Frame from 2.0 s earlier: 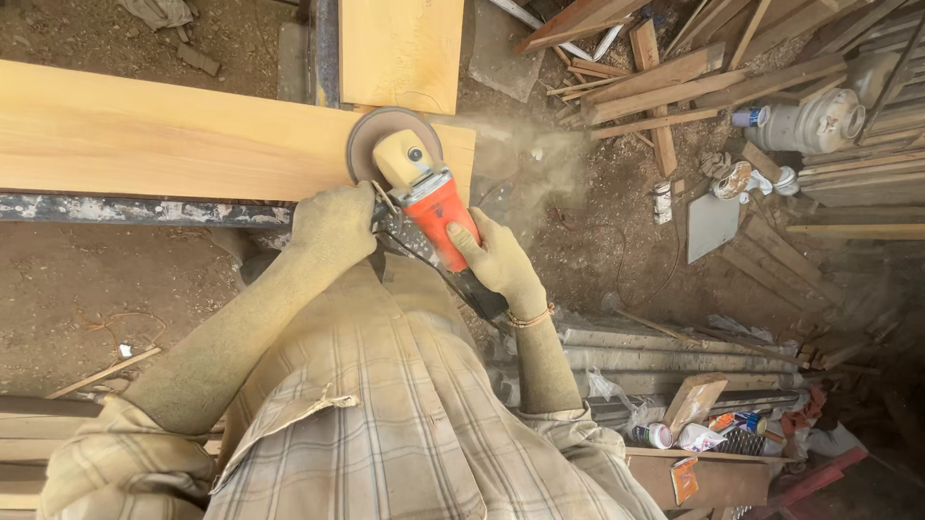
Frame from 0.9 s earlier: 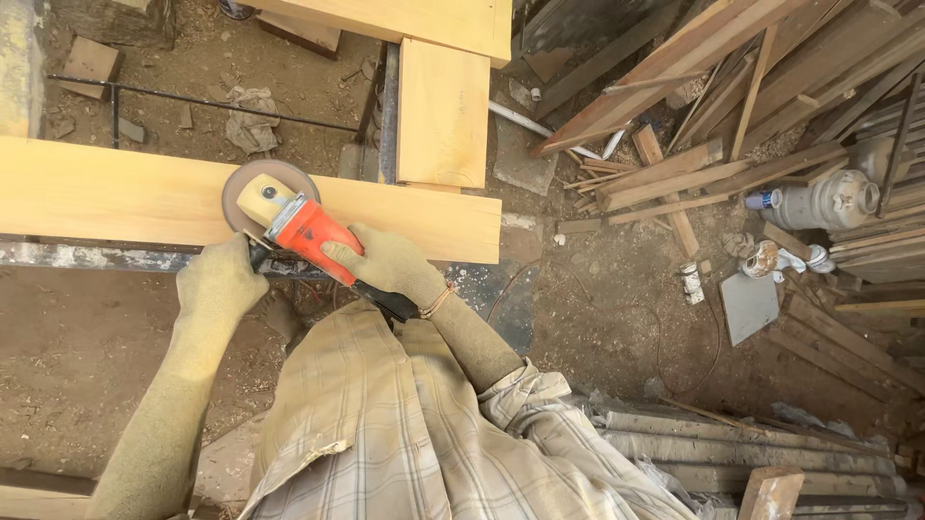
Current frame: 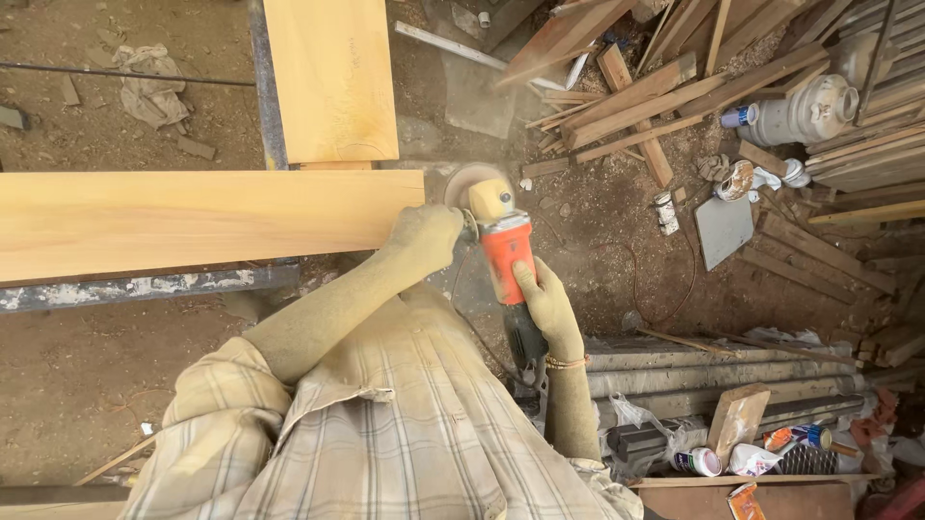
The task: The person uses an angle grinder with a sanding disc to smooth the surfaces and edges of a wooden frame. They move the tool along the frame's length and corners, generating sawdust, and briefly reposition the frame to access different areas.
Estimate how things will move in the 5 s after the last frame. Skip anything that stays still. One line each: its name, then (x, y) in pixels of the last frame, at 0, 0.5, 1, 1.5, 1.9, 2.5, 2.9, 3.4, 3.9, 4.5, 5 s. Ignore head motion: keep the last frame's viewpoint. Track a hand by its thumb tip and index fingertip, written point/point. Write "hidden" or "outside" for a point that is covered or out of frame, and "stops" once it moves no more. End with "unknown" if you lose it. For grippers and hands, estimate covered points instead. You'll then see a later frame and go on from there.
orange angle grinder with sanding disc: (504, 248) (563, 325) (566, 359) (566, 364) (543, 356) (529, 291) (428, 293) (209, 329) (130, 311) (269, 271) (362, 258)
light yellow wooden frame: (267, 214) (267, 214) (310, 104) (313, 140) (284, 239) (283, 235) (259, 225) (196, 206) stops
left hand: (442, 239)/(446, 233) (531, 273)/(530, 250) outside outside (356, 102)/(326, 32) (275, 263)/(241, 211) outside (119, 402)/(62, 381) (62, 367)/(43, 350) (191, 306)/(182, 288) (281, 270)/(285, 252)
right hand: (517, 263)/(508, 263) (528, 328)/(556, 312) (543, 346)/(566, 345) (551, 351)/(573, 351) (523, 345)/(545, 343) (505, 301)/(520, 286) (406, 319)/(420, 290) (211, 371)/(235, 311) (106, 323)/(148, 300) (267, 269)/(281, 252) (370, 258)/(371, 244)

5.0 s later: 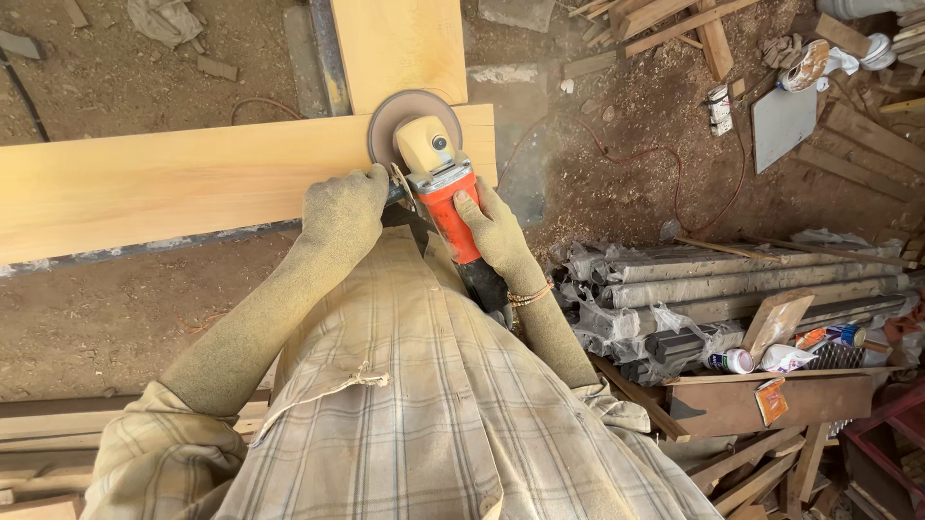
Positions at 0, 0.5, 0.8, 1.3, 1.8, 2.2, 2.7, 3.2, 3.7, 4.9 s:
orange angle grinder with sanding disc: (445, 194) (505, 181) (483, 178) (245, 187) (379, 168) (460, 158) (537, 161) (398, 178) (364, 150) (461, 159)
left hand: (365, 209)/(367, 191) (433, 179)/(434, 165) (405, 169)/(411, 158) (175, 243)/(165, 227) (304, 206)/(301, 193) (380, 172)/(381, 155) (467, 150)/(471, 137) (328, 208)/(318, 184) (305, 203)/(293, 192) (387, 188)/(385, 176)
right hand: (458, 194)/(453, 178) (523, 178)/(504, 173) (500, 172)/(481, 172) (254, 195)/(284, 191) (389, 173)/(402, 168) (474, 157)/(474, 164) (558, 151)/(537, 146) (407, 174)/(403, 155) (366, 158)/(378, 142) (475, 166)/(480, 161)

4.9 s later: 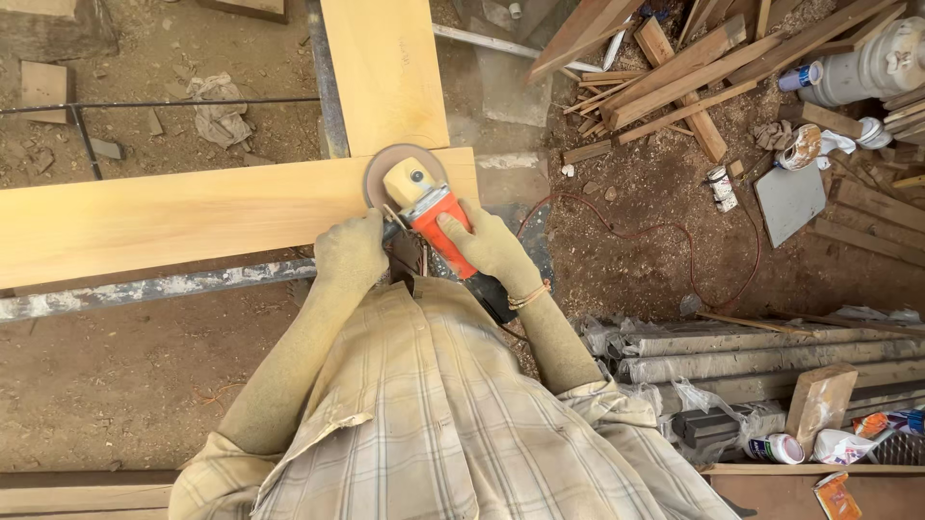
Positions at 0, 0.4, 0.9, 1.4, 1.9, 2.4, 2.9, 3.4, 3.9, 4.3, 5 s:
orange angle grinder with sanding disc: (435, 217) (308, 215) (493, 202) (610, 248) (618, 250) (519, 225) (330, 238) (318, 210) (399, 195) (444, 193) (507, 192)
left hand: (371, 244)/(369, 233) (269, 267)/(256, 256) (429, 232)/(428, 214) (568, 213)/(554, 189) (431, 188)/(401, 135) (362, 261)/(324, 234) (287, 292)/(271, 283) (280, 268)/(267, 261) (344, 244)/(337, 228) (383, 228)/(377, 212) (440, 206)/(439, 194)
right hand: (444, 220)/(452, 218) (313, 220)/(332, 201) (503, 197)/(506, 197) (585, 266)/(599, 249) (594, 267)/(604, 252) (506, 257)/(518, 231) (338, 279)/(330, 226) (318, 217)/(331, 203) (402, 198)/(413, 180) (446, 192)/(450, 182) (511, 185)/(506, 188)

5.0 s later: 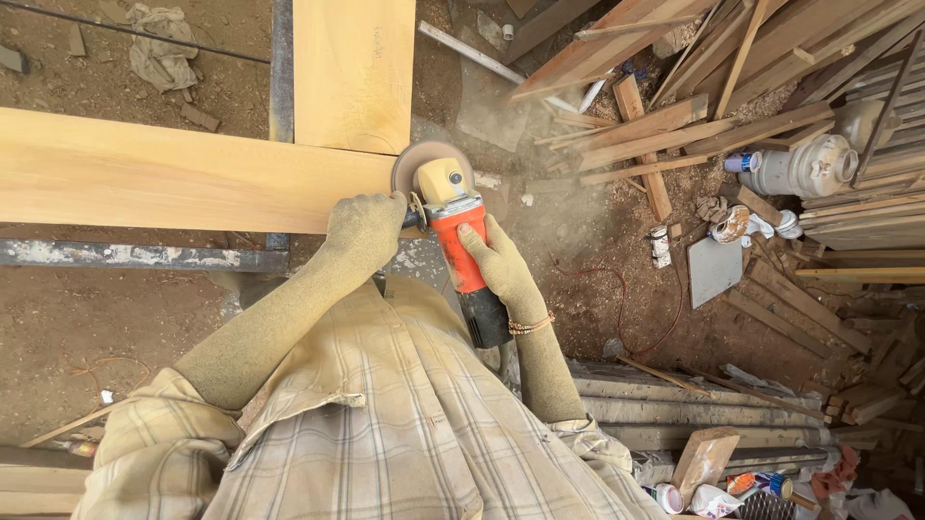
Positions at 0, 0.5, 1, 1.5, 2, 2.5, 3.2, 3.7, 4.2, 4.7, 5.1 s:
orange angle grinder with sanding disc: (458, 230) (536, 291) (513, 266) (411, 223) (74, 207) outside outside (241, 199) (408, 230) (476, 288) (176, 247)
left hand: (386, 228)/(387, 215) (425, 193)/(398, 138) (338, 213)/(317, 152) outside (12, 281)/outside outside outside (155, 221)/(149, 200) (335, 223)/(334, 210) (417, 251)/(425, 244) (85, 255)/(67, 245)
right hand: (463, 226)/(458, 225) (509, 307)/(529, 290) (487, 282)/(508, 260) (392, 259)/(408, 227) (89, 259)/(105, 198) outside outside/(5, 206) (267, 244)/(276, 235) (425, 268)/(419, 263) (478, 329)/(465, 319) (203, 308)/(240, 302)

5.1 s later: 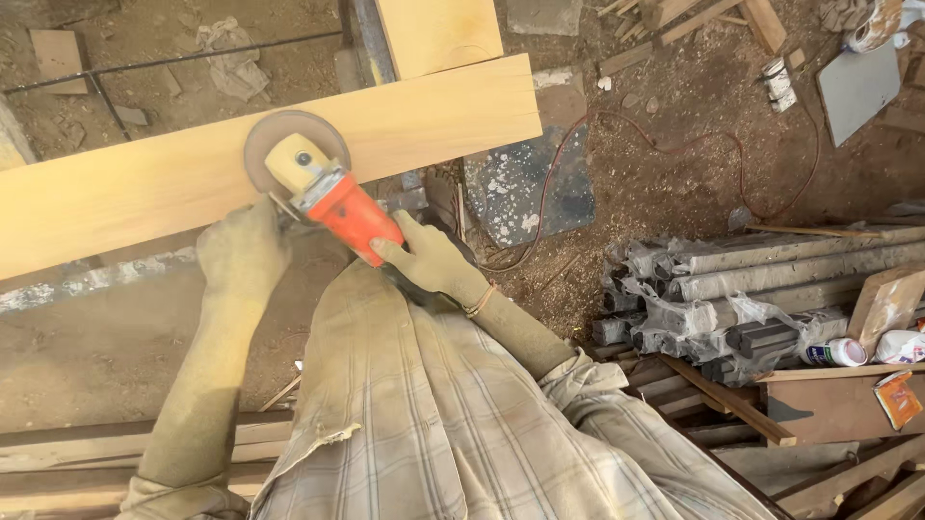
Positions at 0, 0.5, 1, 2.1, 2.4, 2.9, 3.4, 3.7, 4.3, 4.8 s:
orange angle grinder with sanding disc: (338, 204) (293, 231) (593, 200) outside outside outside outside outside (423, 45) (518, 24)
left hand: (278, 230)/(264, 225) (265, 269)/(243, 264) (526, 198)/(528, 181) (505, 68)/(436, 62) (496, 28)/(423, 53) (565, 53)/(504, 37) (599, 68)/(556, 100) (573, 65)/(552, 88) (459, 129)/(444, 131) (568, 84)/(552, 95)
right hand: (378, 246)/(399, 238) (342, 267)/(375, 252) (612, 237)/(607, 231) outside outside outside outside outside (436, 42)/(430, 40) (533, 12)/outside

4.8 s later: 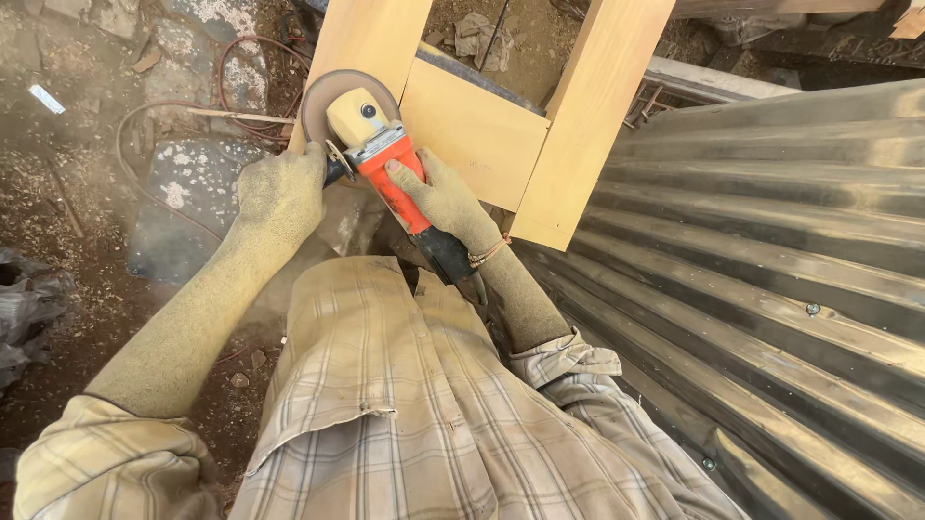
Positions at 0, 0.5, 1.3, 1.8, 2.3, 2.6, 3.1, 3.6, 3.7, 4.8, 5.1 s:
orange angle grinder with sanding disc: (387, 165) (370, 234) (564, 282) (446, 177) (557, 262) (497, 214) (492, 182) (573, 299) (566, 304) (544, 311) (568, 235)
left hand: (308, 192)/(306, 170) (316, 278)/(302, 260) (501, 252)/(513, 243) (386, 206)/(381, 185) (493, 236)/(501, 224) (425, 205)/(432, 188) (418, 178)/(420, 169) (520, 261)/(531, 252) (514, 263)/(525, 255) (488, 274)/(501, 263) (506, 202)/(514, 192)
right hand: (391, 167)/(407, 177) (376, 248)/(405, 241) (579, 279)/(564, 274) (459, 194)/(470, 192) (571, 260)/(554, 252) (510, 214)/(502, 206) (503, 184)/(500, 184) (590, 299)/(571, 289) (583, 304)/(565, 295) (556, 313)/(538, 303) (586, 232)/(565, 225)

